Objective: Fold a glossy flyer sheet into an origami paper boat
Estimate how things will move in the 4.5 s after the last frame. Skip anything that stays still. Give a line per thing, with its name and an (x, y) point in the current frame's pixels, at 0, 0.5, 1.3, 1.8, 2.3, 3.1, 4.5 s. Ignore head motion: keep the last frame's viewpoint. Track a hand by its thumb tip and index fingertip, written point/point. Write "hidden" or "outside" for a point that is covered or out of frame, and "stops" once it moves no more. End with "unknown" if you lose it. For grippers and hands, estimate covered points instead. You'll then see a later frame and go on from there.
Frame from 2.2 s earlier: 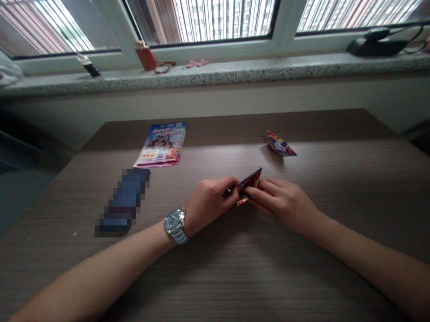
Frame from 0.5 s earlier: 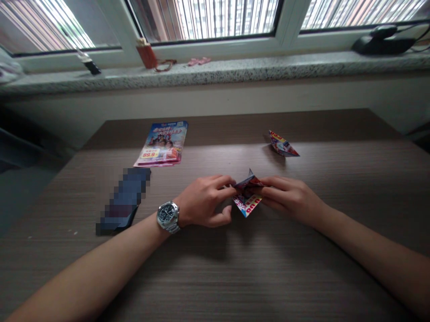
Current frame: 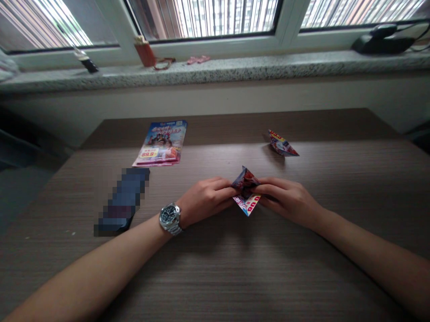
colorful folded flyer sheet: (247, 191) (246, 185) (243, 188) (242, 189) (244, 192) (245, 201) (246, 197)
left hand: (235, 199)/(237, 195) (235, 196)/(233, 190) (234, 188)/(232, 181) (233, 189)/(232, 182) (235, 193)/(236, 185) (236, 192)/(238, 188) (244, 212)/(248, 190)
right hand: (260, 198)/(251, 195) (258, 195)/(259, 191) (255, 189)/(257, 186) (253, 191)/(252, 183) (254, 193)/(248, 187) (254, 196)/(242, 190) (258, 199)/(244, 195)

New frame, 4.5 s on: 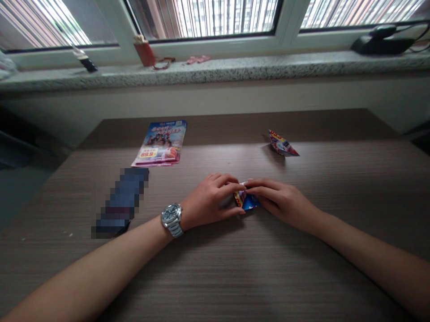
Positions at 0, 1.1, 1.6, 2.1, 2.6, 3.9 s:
left hand: (244, 213)/(248, 190) (244, 211)/(245, 195) (243, 211)/(243, 196) (243, 209)/(245, 199) stops
right hand: (258, 200)/(244, 195) (254, 202)/(245, 198) (253, 207)/(245, 203) (252, 205)/(251, 206) (250, 207)/(247, 205) (257, 212)/(243, 208)

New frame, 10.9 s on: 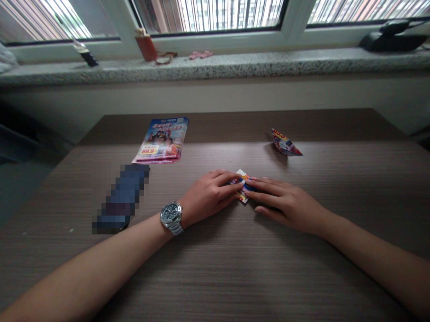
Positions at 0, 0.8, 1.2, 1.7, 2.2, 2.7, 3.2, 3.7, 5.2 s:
colorful folded flyer sheet: (242, 186) (244, 180) (251, 187) (251, 188) (251, 186) (249, 186) (248, 191) (252, 191) (249, 195)
left hand: (238, 196)/(246, 187) (242, 213)/(251, 193) (247, 223)/(259, 203) (248, 226)/(258, 204) (246, 222)/(258, 204) (244, 216)/(254, 200) (242, 204)/(247, 196) (244, 204)/(249, 190) (238, 196)/(236, 187)
right hand: (260, 209)/(244, 193) (259, 203)/(247, 177) (257, 198)/(248, 173) (254, 200)/(247, 172) (253, 195)/(250, 169) (258, 188)/(251, 169) (259, 201)/(248, 186) (264, 194)/(252, 186) (260, 194)/(251, 188)

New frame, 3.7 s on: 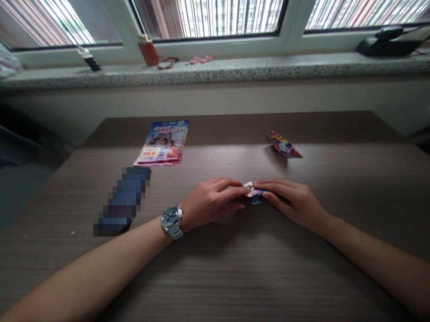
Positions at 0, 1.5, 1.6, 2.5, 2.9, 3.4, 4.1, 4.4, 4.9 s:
left hand: (245, 205)/(250, 192) (239, 198)/(237, 189) (239, 198)/(236, 189) (241, 204)/(248, 200) (243, 208)/(248, 195) (244, 208)/(253, 193) (247, 211)/(251, 198) stops
right hand: (265, 196)/(253, 188) (260, 196)/(252, 190) (258, 200)/(251, 194) (262, 197)/(250, 191) (256, 202)/(252, 199) (256, 206)/(252, 202) (254, 205)/(253, 206) (252, 205)/(254, 206) (256, 211)/(249, 208)

